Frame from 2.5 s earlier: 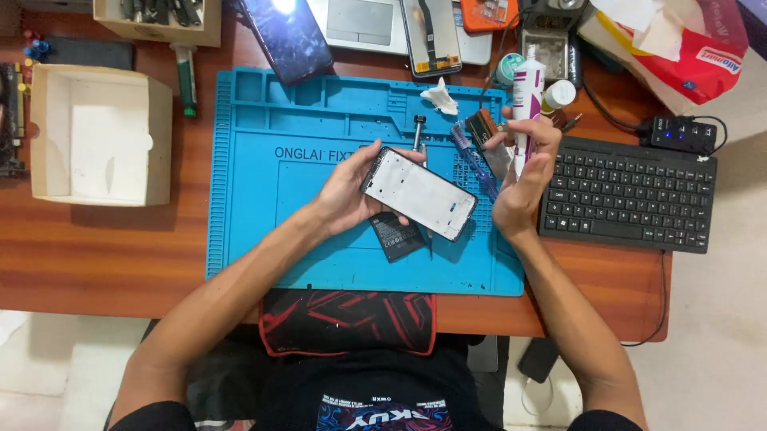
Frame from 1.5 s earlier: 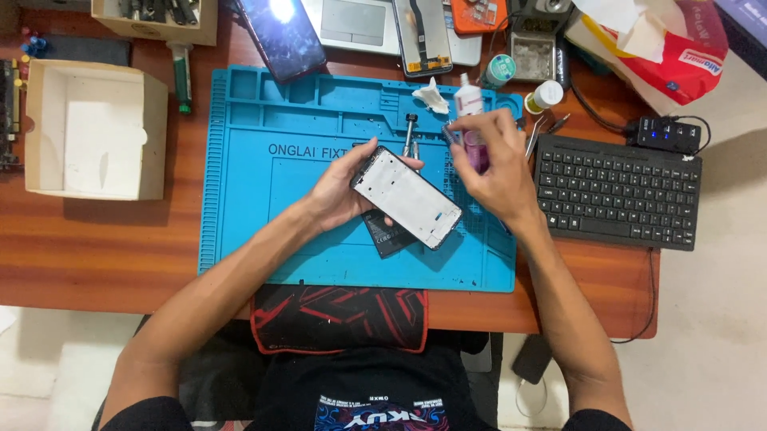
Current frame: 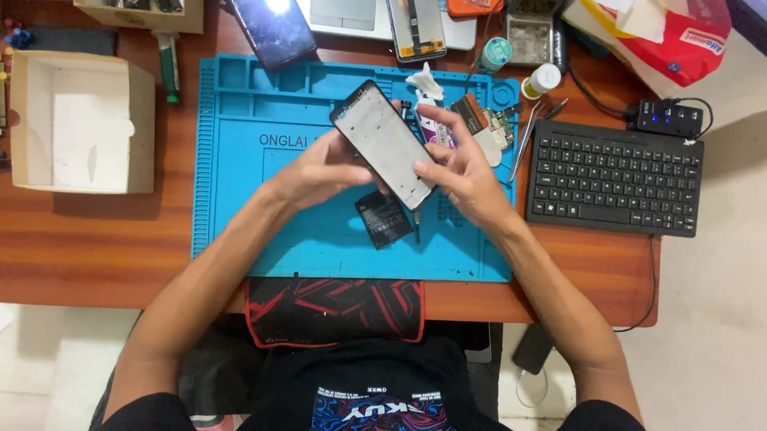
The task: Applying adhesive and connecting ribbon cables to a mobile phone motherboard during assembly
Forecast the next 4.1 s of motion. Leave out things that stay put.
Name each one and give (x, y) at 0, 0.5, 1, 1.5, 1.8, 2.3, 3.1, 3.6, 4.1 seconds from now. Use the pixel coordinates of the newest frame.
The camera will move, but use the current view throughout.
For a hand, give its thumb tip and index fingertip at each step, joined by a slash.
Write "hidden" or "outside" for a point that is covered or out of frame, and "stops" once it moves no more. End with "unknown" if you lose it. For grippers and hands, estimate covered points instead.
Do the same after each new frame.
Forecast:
phone chassis frame: (385, 145) (367, 125) (369, 127) (369, 126) (367, 126) (358, 125) (353, 112) (353, 112) (378, 132)
phone display panel with ribbon cable: (417, 24) (417, 24) (417, 24) (410, 5) outside (472, 21) (462, 124) (433, 140) (432, 134)
left hand: (376, 179)/(399, 125) (363, 147)/(384, 92) (361, 146)/(377, 98) (362, 146)/(378, 96) (361, 145)/(377, 94) (341, 151)/(379, 89) (343, 143)/(362, 74) (349, 142)/(357, 73) (385, 172)/(377, 88)
right hand: (407, 169)/(417, 99) (434, 135)/(436, 105) (438, 39)/(434, 38) (413, 18)/(419, 23) outside/(439, 1) (480, 36)/(473, 12) (442, 176)/(486, 92) (428, 196)/(469, 105) (429, 186)/(470, 97)

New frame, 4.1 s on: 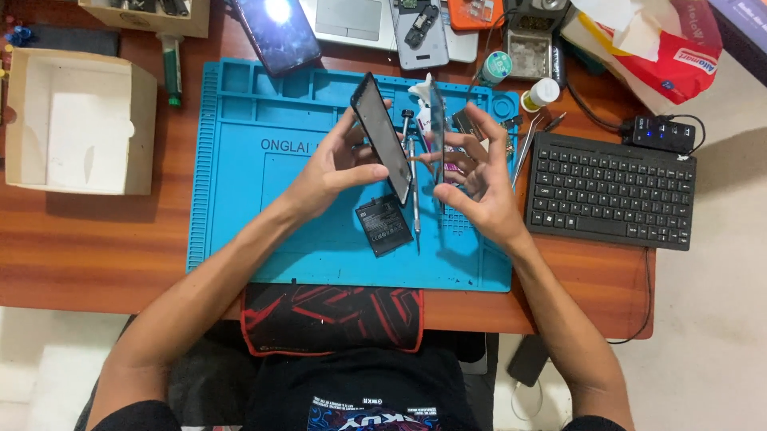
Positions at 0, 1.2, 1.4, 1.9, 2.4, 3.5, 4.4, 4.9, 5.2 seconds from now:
phone chassis frame: (381, 138) (392, 153) (390, 152) (391, 153) (390, 153) (387, 145) (389, 145) (373, 149) (376, 151)
phone display panel with ribbon cable: (436, 141) (433, 143) (428, 143) (432, 144) (427, 144) (406, 149) (392, 144) (373, 146) (376, 150)
left hand: (388, 178)/(382, 95) (397, 193)/(392, 108) (397, 193)/(389, 104) (398, 192)/(390, 106) (400, 192)/(391, 105) (405, 194)/(397, 123) (402, 192)/(395, 126) (379, 161)/(386, 119) (382, 162)/(385, 125)
right hand: (432, 193)/(473, 106) (420, 189)/(483, 119) (419, 190)/(481, 120) (416, 191)/(479, 124) (412, 194)/(472, 129) (408, 193)/(445, 127) (400, 199)/(413, 148) (406, 196)/(403, 175) (411, 202)/(401, 185)

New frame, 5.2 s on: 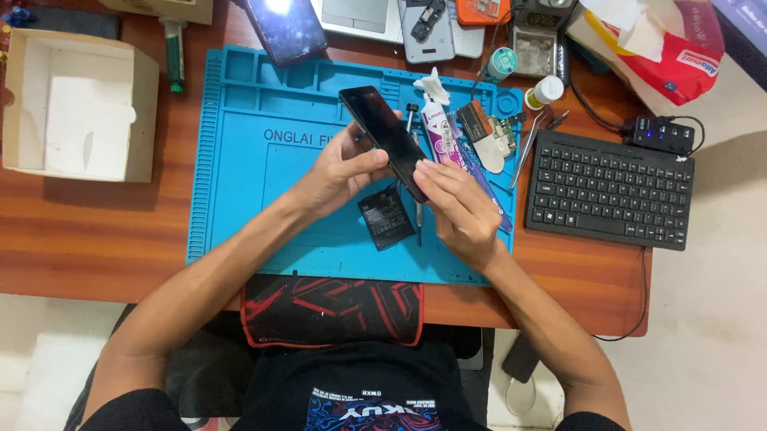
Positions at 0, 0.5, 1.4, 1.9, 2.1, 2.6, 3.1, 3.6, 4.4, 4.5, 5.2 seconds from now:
phone chassis frame: (383, 144) (397, 157) (411, 160) (413, 135) (403, 128) (394, 124) (375, 114) (371, 144) stops
white and purple glue tube: (441, 138) (441, 138) (441, 138) (441, 138) (441, 138) (441, 138) (441, 138) (445, 139) (403, 153) (391, 160) (372, 143)
phone display panel with ribbon cable: (385, 141) (391, 155) (393, 160) (393, 138) hidden hidden hidden hidden hidden hidden hidden
left hand: (389, 155)/(393, 118) (395, 164)/(411, 144) (406, 173)/(418, 127) (391, 149)/(381, 88) (393, 167)/(391, 121) (375, 132)/(369, 83) (367, 110)/(367, 76) (372, 137)/(379, 119) (394, 158)/(394, 143) (393, 160)/(397, 150) (370, 139)/(384, 137)
right hand: (418, 195)/(409, 177) (388, 228)/(401, 187) (443, 176)/(460, 120) (416, 182)/(421, 169) (409, 175)/(413, 163) (456, 176)/(456, 166) (461, 144)/(471, 153) (435, 154)/(450, 121) (390, 184)/(412, 155) (384, 193)/(403, 165) (446, 140)/(442, 148)

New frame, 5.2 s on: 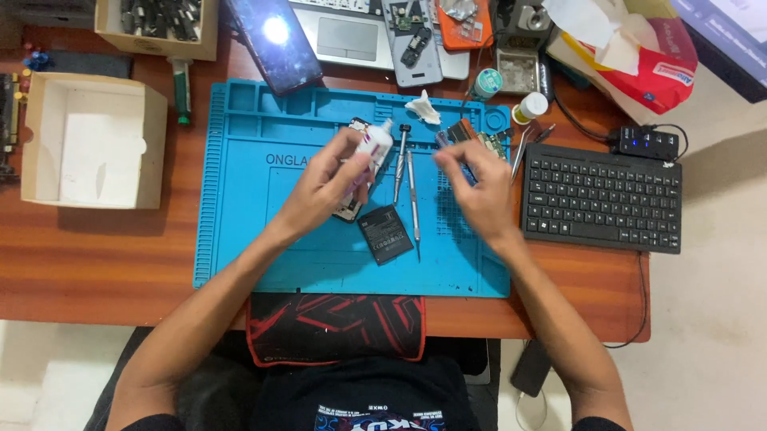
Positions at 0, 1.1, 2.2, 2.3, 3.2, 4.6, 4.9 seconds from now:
white and purple glue tube: (363, 162) (370, 158) (380, 155) (378, 154) (386, 164) (396, 158) (394, 161)
crumpled white tissue: (423, 108) (410, 147) (414, 150) (412, 151) (442, 132) (421, 148) (423, 148)
left hand: (364, 158)/(377, 155) (382, 169)/(381, 141) (378, 172)/(374, 152) (379, 167)/(377, 144) (375, 169)/(390, 145) (386, 180)/(395, 144) (388, 184)/(391, 147)
right hand: (436, 156)/(433, 164) (419, 148)/(411, 141) (419, 152)/(423, 154) (419, 150)/(423, 152) (459, 127)/(447, 132) (427, 144)/(429, 142) (434, 146)/(436, 146)

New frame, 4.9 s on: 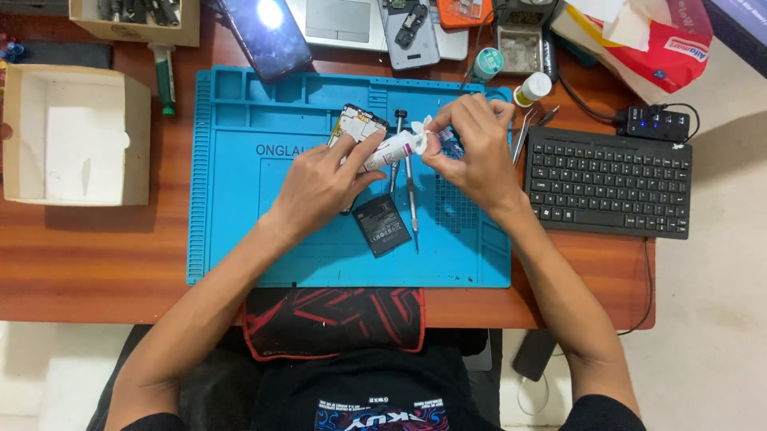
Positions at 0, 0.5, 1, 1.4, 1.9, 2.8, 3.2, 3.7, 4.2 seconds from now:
phone chassis frame: (355, 138) (355, 138) (355, 138) (355, 138) (355, 138) (355, 138) (355, 138) (302, 108) (318, 128)
white and purple glue tube: (386, 152) (388, 154) (385, 153) (390, 149) (380, 145) (251, 91) (313, 130) (240, 95) (271, 105)
crumpled white tissue: (418, 135) (445, 121) (421, 135) (424, 134) (446, 90) (420, 101) stops
left hand: (382, 174)/(385, 135) (389, 174)/(387, 139) (384, 170)/(384, 137) (378, 163)/(386, 140) (379, 164)/(373, 133) (279, 102)/(261, 83) (329, 145)/(320, 128) (278, 104)/(278, 76) (301, 121)/(299, 99)
right hand: (430, 133)/(432, 134) (461, 118)/(461, 115) (431, 132)/(433, 125) (438, 131)/(436, 131) (458, 90)/(460, 94) (465, 90)/(467, 104) (427, 127)/(428, 123) (447, 108)/(450, 105) (380, 146)/(379, 137)

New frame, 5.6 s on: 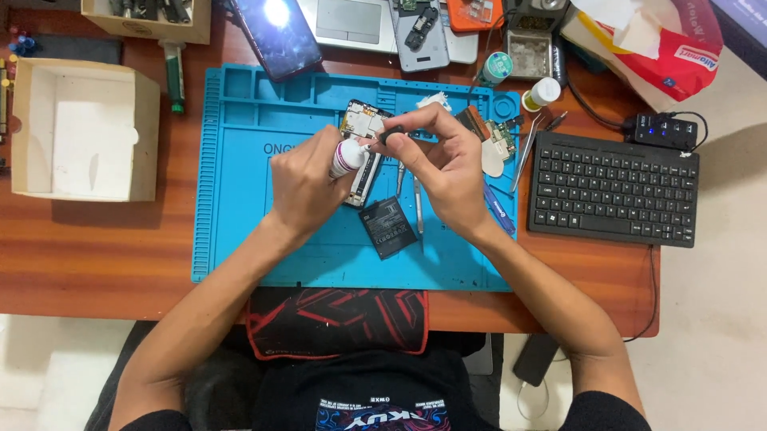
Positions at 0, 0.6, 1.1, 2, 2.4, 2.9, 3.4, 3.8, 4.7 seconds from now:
white and purple glue tube: (346, 159) (329, 154) (341, 163) (347, 165) (349, 164) (350, 165) (349, 166) (350, 166) (358, 167)
left hand: (365, 147)/(342, 157) (364, 146)/(362, 134) (363, 152)/(366, 153) (372, 146)/(361, 157) (370, 151)/(367, 150) (367, 152)/(363, 149) (369, 150)/(363, 150) (369, 153)/(365, 151) (354, 165)/(355, 151)
right hand: (392, 138)/(386, 123) (394, 131)/(391, 114) (402, 136)/(399, 119) (392, 149)/(388, 131) (391, 148)/(390, 132) (393, 148)/(390, 133) (392, 148)/(391, 133) (391, 151)/(389, 133) (377, 148)/(377, 165)

